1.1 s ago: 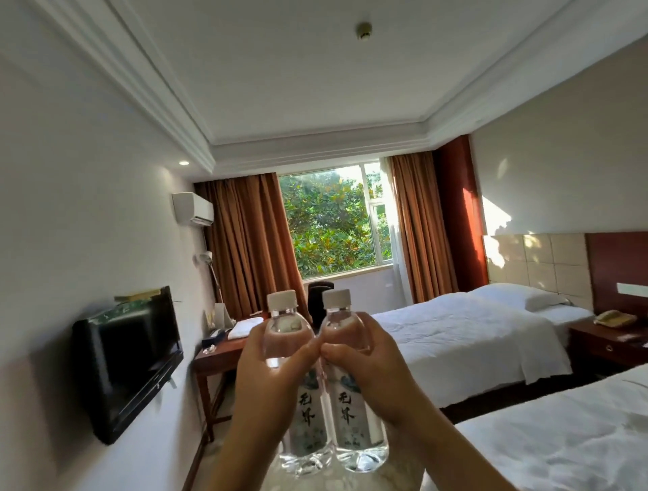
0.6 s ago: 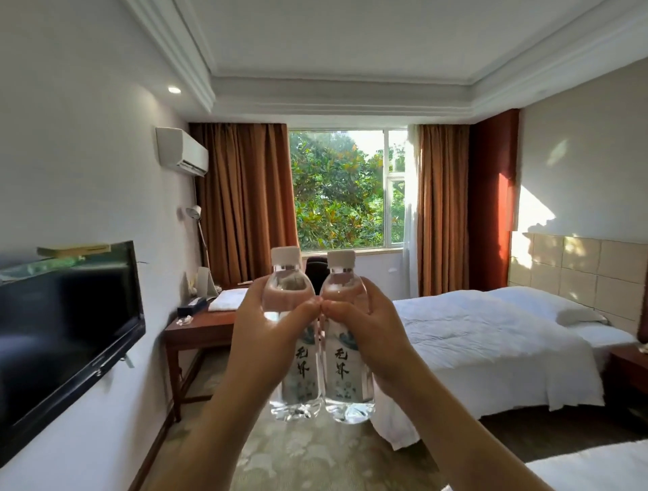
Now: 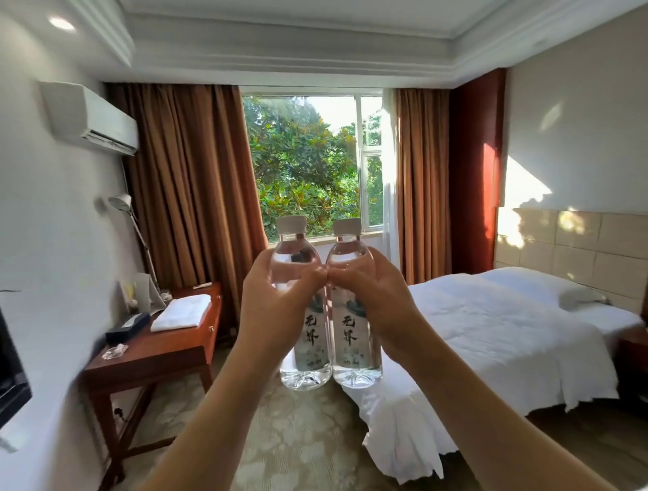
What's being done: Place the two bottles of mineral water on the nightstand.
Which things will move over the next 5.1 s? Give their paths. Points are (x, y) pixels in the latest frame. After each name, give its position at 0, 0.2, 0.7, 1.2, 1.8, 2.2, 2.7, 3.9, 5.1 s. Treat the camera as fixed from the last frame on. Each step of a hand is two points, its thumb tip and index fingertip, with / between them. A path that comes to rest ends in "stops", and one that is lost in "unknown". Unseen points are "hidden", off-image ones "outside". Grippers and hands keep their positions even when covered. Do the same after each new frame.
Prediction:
clear water bottle with white cap: (300, 307) (314, 264) (400, 234) (473, 219) (564, 213) (589, 210) (636, 197) outside outside
clear water bottle with white cap: (352, 307) (350, 266) (424, 237) (494, 224) (586, 217) (611, 214) outside outside outside
left hand: (324, 269)/(310, 252) (332, 239)/(321, 229) (414, 217)/(410, 210) (484, 209)/(484, 202) (579, 203)/(579, 198) (601, 201)/(603, 197) (647, 188)/(646, 185) outside outside
right hand: (329, 271)/(334, 258) (334, 241)/(338, 232) (418, 218)/(420, 215) (486, 208)/(498, 204) (580, 203)/(589, 199) (605, 201)/(613, 201) outside outside outside

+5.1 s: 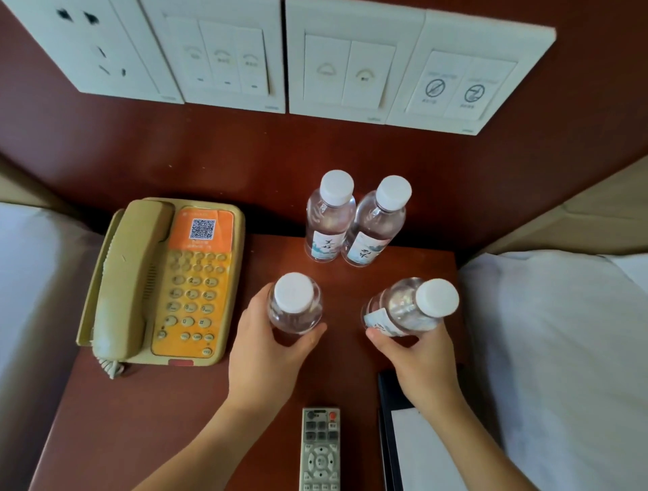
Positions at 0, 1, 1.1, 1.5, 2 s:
clear water bottle with white cap: (296, 307) (280, 220) stops
clear water bottle with white cap: (407, 308) (423, 227) stops
left hand: (325, 325)/(282, 284) (297, 260)/(289, 223) (295, 259)/(288, 224) (300, 253)/(278, 219) (297, 257)/(275, 219)
right hand: (367, 332)/(393, 299) (397, 267)/(406, 237) (397, 267)/(407, 237) (394, 264)/(404, 232) (396, 269)/(410, 228)

